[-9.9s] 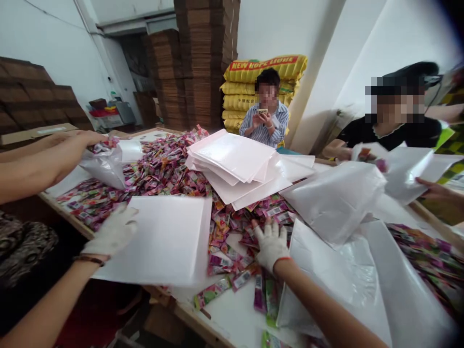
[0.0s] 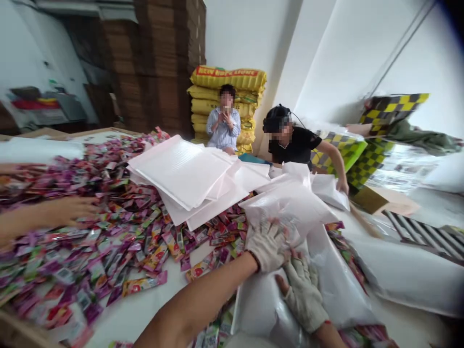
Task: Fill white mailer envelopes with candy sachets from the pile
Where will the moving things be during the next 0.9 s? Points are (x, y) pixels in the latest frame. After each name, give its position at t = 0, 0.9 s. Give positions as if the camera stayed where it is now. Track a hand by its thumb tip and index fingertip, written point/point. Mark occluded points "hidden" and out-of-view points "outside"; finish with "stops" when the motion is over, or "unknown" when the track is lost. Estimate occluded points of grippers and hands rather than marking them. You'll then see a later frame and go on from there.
left hand: (290, 254)/(287, 230) (154, 189)/(157, 188)
right hand: (277, 275)/(283, 256) (271, 256)/(270, 244)

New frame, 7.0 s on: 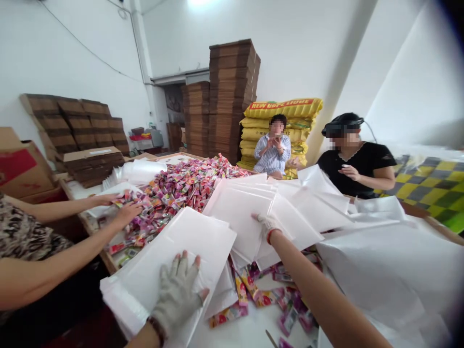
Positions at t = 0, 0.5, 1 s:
thick stack of white mailers: (170, 269) (174, 274) (178, 281)
small stack of white mailers: (238, 217) (214, 233) (187, 250)
fanned stack of white mailers: (294, 220) (294, 220) (275, 216)

